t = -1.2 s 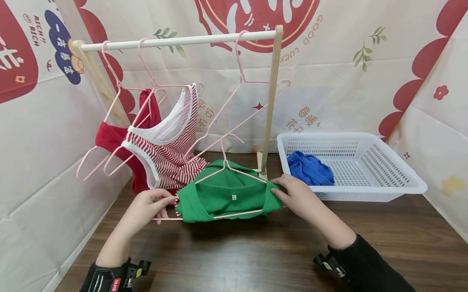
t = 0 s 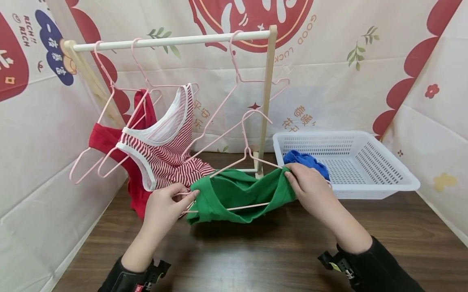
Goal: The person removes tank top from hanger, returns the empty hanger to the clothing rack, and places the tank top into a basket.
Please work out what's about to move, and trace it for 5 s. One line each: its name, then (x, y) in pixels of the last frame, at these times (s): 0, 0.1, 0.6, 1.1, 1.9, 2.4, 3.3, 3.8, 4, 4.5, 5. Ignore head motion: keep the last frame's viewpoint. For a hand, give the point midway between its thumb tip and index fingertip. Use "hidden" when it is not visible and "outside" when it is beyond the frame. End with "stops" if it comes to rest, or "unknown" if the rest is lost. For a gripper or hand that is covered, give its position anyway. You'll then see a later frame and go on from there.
green tank top: (238, 197) (237, 197) (244, 201) (248, 200) (248, 192) (248, 193) (248, 202) (247, 203) (247, 203) (250, 204) (252, 204)
pink hanger: (247, 177) (250, 177) (273, 182) (285, 177) (299, 168) (300, 168) (278, 180) (265, 175) (255, 171) (240, 166) (236, 165)
left hand: (199, 197) (202, 198) (223, 197) (221, 190) (202, 174) (206, 176) (217, 205) (194, 195) (188, 191) (177, 187) (173, 184)
right hand: (291, 172) (290, 171) (285, 168) (297, 163) (318, 157) (315, 160) (293, 170) (295, 171) (299, 171) (305, 172) (311, 174)

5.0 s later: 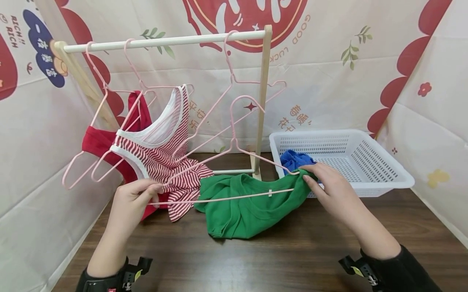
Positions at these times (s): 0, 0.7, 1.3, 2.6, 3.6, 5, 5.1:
pink hanger: (234, 166) (226, 159) (204, 143) (139, 118) (193, 111) (232, 111) (233, 111)
left hand: (169, 187) (162, 184) (149, 175) (103, 179) (159, 154) (202, 145) (204, 145)
right hand: (309, 174) (320, 181) (309, 193) (298, 197) (292, 201) (286, 207) (286, 207)

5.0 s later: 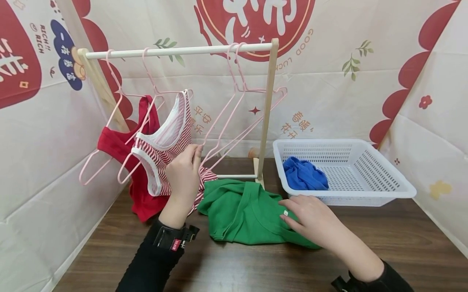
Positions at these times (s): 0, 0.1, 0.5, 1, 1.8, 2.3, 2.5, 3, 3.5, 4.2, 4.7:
green tank top: (252, 214) (252, 214) (252, 214) (252, 214) (252, 214) (252, 214) (249, 210) (247, 208) (251, 203) (235, 204) (234, 204)
left hand: (208, 147) (210, 147) (208, 149) (200, 148) (242, 187) (245, 197) (243, 196) (233, 191) (232, 188) (227, 188) (223, 190)
right hand: (287, 211) (287, 211) (286, 210) (282, 207) (269, 209) (260, 222) (259, 224) (265, 213) (272, 187) (236, 189) (232, 207)

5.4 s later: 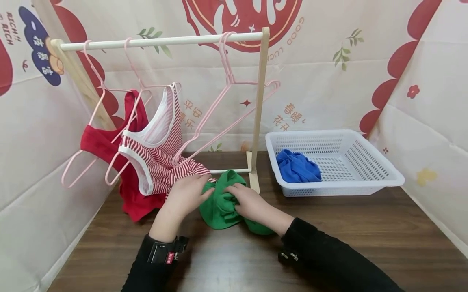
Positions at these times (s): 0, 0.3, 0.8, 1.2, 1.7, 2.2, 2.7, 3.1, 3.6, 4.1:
green tank top: (230, 203) (236, 202) (252, 197) (273, 184) (297, 162) (319, 147) (325, 144) (323, 143) (316, 152) (310, 158)
left hand: (220, 184) (224, 181) (233, 179) (243, 171) (261, 164) (273, 157) (286, 156) (288, 159) stops
right hand: (237, 199) (244, 190) (265, 178) (287, 163) (318, 139) (340, 127) (348, 122) (345, 127) (337, 143) (325, 156)

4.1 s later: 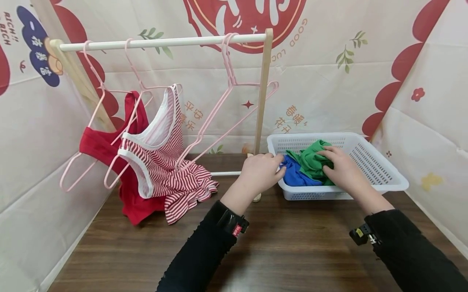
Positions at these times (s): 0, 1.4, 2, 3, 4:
green tank top: (313, 161) (309, 160) (331, 163) (327, 168) (327, 168)
left hand: (290, 166) (285, 169) (278, 165) (246, 162) (163, 145)
right hand: (328, 159) (311, 165) (298, 165) (272, 167) (272, 172)

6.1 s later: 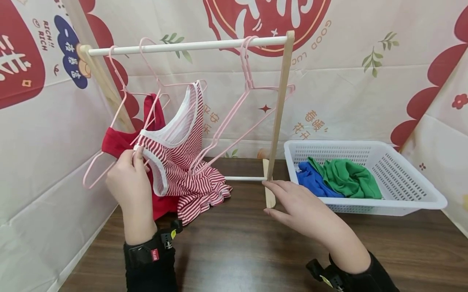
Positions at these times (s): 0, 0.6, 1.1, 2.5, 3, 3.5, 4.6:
red and white striped tank top: (181, 157) (186, 153) (190, 155) (193, 171) (199, 178) (202, 183) (221, 196)
pink hanger: (160, 111) (169, 106) (178, 111) (187, 138) (195, 152) (199, 164) (220, 185)
left hand: (148, 151) (151, 148) (155, 152) (157, 175) (163, 185) (162, 195) (176, 210)

